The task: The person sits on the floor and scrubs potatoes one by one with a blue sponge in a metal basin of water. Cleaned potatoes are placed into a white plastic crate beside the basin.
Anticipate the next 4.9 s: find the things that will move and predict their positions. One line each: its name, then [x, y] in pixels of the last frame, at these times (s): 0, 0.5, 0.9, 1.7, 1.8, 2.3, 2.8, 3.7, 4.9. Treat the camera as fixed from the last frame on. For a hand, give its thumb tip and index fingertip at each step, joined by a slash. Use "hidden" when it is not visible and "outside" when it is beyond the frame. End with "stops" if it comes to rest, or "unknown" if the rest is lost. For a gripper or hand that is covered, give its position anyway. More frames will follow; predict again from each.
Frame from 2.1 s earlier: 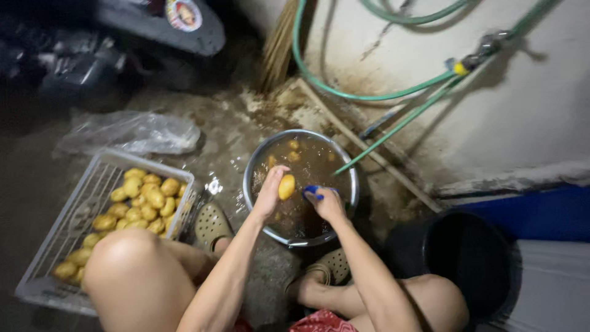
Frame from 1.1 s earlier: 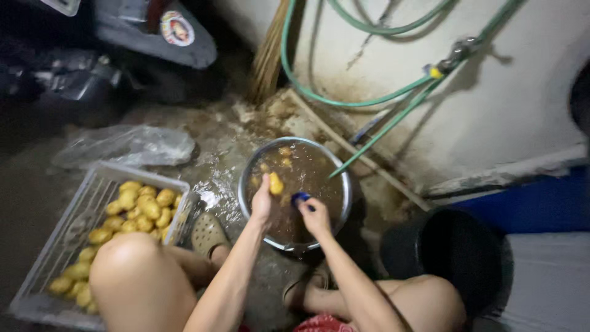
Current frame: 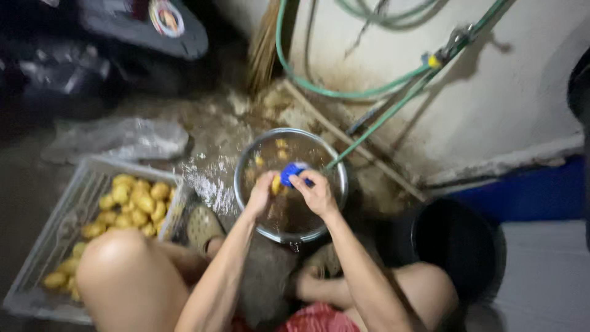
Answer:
blue scrubbing brush: [293, 174] [301, 190] [293, 197] [284, 190] [297, 194] [283, 181] [303, 175] [296, 201] [287, 193]
yellow potato: [276, 184] [273, 186] [266, 180] [270, 176] [271, 169] [265, 174] [275, 178] [266, 177] [265, 177]
left hand: [271, 176]/[282, 176] [264, 176]/[279, 178] [259, 172]/[266, 172] [264, 167]/[274, 161] [260, 167]/[272, 163] [254, 167]/[262, 164] [269, 166]/[277, 170] [252, 165]/[266, 165] [254, 169]/[265, 166]
right hand: [291, 182]/[294, 184] [295, 191]/[304, 194] [292, 193]/[295, 205] [288, 192]/[292, 197] [294, 196]/[300, 196] [287, 184]/[291, 195] [296, 180]/[301, 185] [291, 202]/[299, 207] [289, 189]/[291, 196]

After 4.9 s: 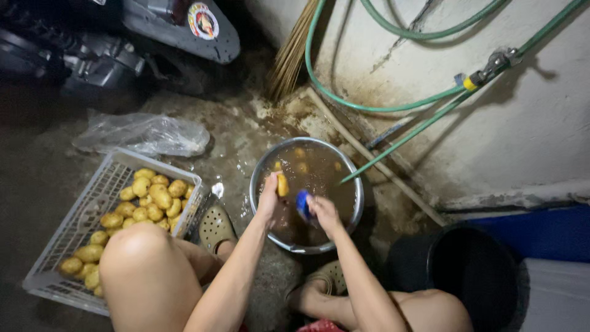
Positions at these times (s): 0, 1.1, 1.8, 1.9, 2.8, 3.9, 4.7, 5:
blue scrubbing brush: [303, 203] [317, 194] [295, 189] [310, 189] [327, 195] [341, 216] [312, 199] [317, 205]
yellow potato: [282, 184] [292, 191] [285, 186] [289, 189] [277, 184] [124, 201] stops
left hand: [272, 176]/[283, 174] [288, 176]/[298, 179] [273, 174]/[287, 177] [283, 175]/[294, 180] [263, 168]/[278, 170] [296, 229]/[286, 219] [297, 183]/[311, 190] [289, 180]/[308, 189]
right hand: [305, 200]/[307, 206] [310, 200]/[317, 200] [309, 189]/[310, 195] [307, 188]/[313, 193] [327, 196]/[332, 199] [319, 234]/[325, 228] [319, 201]/[324, 205] [316, 208]/[322, 211]

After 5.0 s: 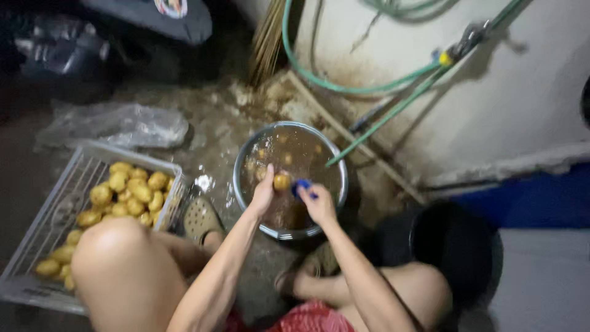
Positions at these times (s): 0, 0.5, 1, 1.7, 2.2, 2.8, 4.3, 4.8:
blue scrubbing brush: [301, 188] [290, 199] [291, 174] [327, 199] [295, 183] [323, 201] [295, 182] [295, 202]
golden oval potato: [281, 182] [268, 171] [283, 167] [274, 174] [278, 172] [274, 176] [275, 183] [270, 174]
left hand: [271, 165]/[292, 172] [256, 164]/[271, 161] [272, 159]/[285, 158] [257, 162]/[278, 166] [269, 159]/[283, 160] [261, 164]/[276, 162] [267, 165]/[281, 173] [262, 159]/[276, 167]
right hand: [300, 191]/[306, 194] [289, 192]/[294, 198] [298, 179]/[304, 185] [305, 214]/[310, 208] [292, 185]/[297, 189] [301, 218]/[307, 208] [295, 184]/[301, 186] [292, 191]/[294, 200]

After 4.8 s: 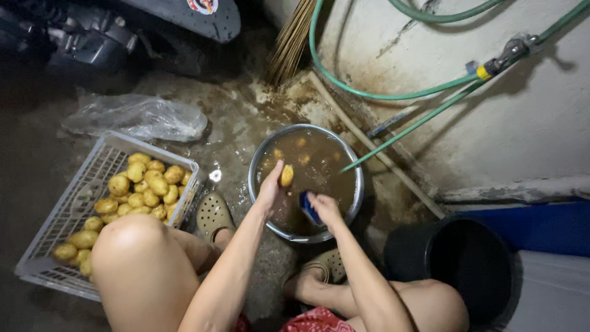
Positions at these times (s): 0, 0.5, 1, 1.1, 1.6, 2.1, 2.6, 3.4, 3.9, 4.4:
blue scrubbing brush: [309, 205] [304, 181] [325, 198] [338, 207] [308, 181] [311, 182] [330, 196] [311, 179] [306, 183] [328, 194]
golden oval potato: [287, 175] [296, 169] [291, 174] [288, 175] [291, 177] [291, 180] [291, 183] [297, 177] [300, 173] [297, 177]
left hand: [280, 161]/[293, 169] [284, 157]/[302, 158] [280, 163]/[300, 167] [272, 163]/[295, 165] [284, 167]/[296, 166] [295, 174]/[304, 171] [286, 172]/[290, 174] [290, 165]/[297, 170] [294, 161]/[299, 171] [291, 163]/[302, 172]
right hand: [307, 194]/[308, 203] [311, 184]/[314, 191] [315, 198]/[323, 198] [315, 215]/[322, 209] [305, 184]/[311, 187] [309, 180]/[318, 183] [314, 199]/[322, 196] [313, 184]/[315, 189] [313, 186]/[316, 192] [320, 195]/[327, 199]

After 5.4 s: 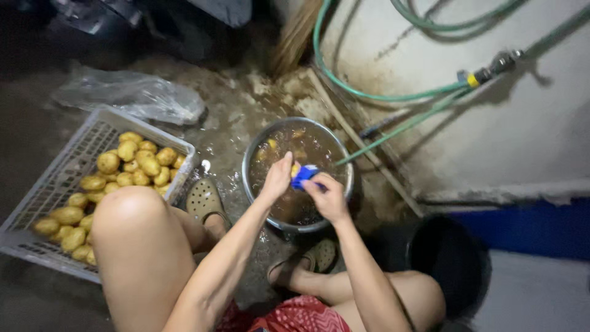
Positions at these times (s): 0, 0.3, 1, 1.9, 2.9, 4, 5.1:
blue scrubbing brush: [305, 176] [308, 178] [303, 171] [296, 204] [316, 183] [318, 184] [346, 175]
golden oval potato: [295, 170] [295, 172] [280, 160] [279, 161] [288, 166] [288, 170] [173, 148]
left hand: [288, 152]/[297, 167] [291, 155]/[298, 169] [280, 154]/[281, 151] [268, 152]/[284, 152] [279, 153]/[292, 156] [281, 151]/[296, 157] [170, 157]/[189, 141]
right hand: [311, 179]/[315, 181] [306, 183]/[312, 184] [310, 178]/[307, 186] [295, 199]/[300, 205] [308, 182]/[314, 184] [315, 190]/[319, 188] [348, 177]/[349, 185]

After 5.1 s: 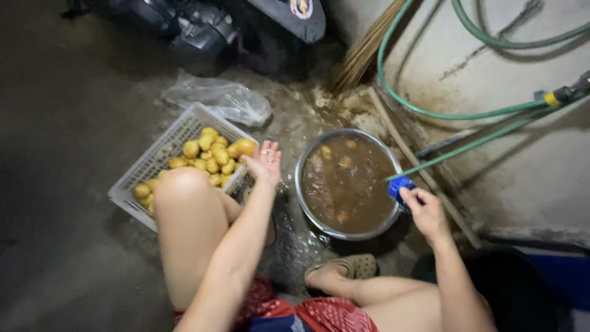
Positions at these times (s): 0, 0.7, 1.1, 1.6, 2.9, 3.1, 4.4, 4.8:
blue scrubbing brush: [400, 189] [400, 198] [373, 212] [375, 214] [370, 196] [380, 214] [360, 194] [342, 212]
golden oval potato: [244, 148] [223, 140] stops
yellow potato: hidden hidden hidden [324, 190] [343, 183] [337, 179] [344, 167] [333, 170]
left hand: [241, 154]/[258, 143] [325, 210]/[330, 197] [331, 214]/[333, 205] [322, 181]/[332, 183] [339, 172]/[349, 180] [328, 165]/[341, 172] [336, 159]/[351, 158] [324, 160]/[331, 160]
right hand: [402, 191]/[402, 200] [399, 200]/[400, 206] [365, 216]/[373, 219] [351, 218]/[359, 215] [362, 196]/[370, 200] [353, 220]/[361, 215] [359, 194]/[360, 199] [343, 205]/[346, 213]

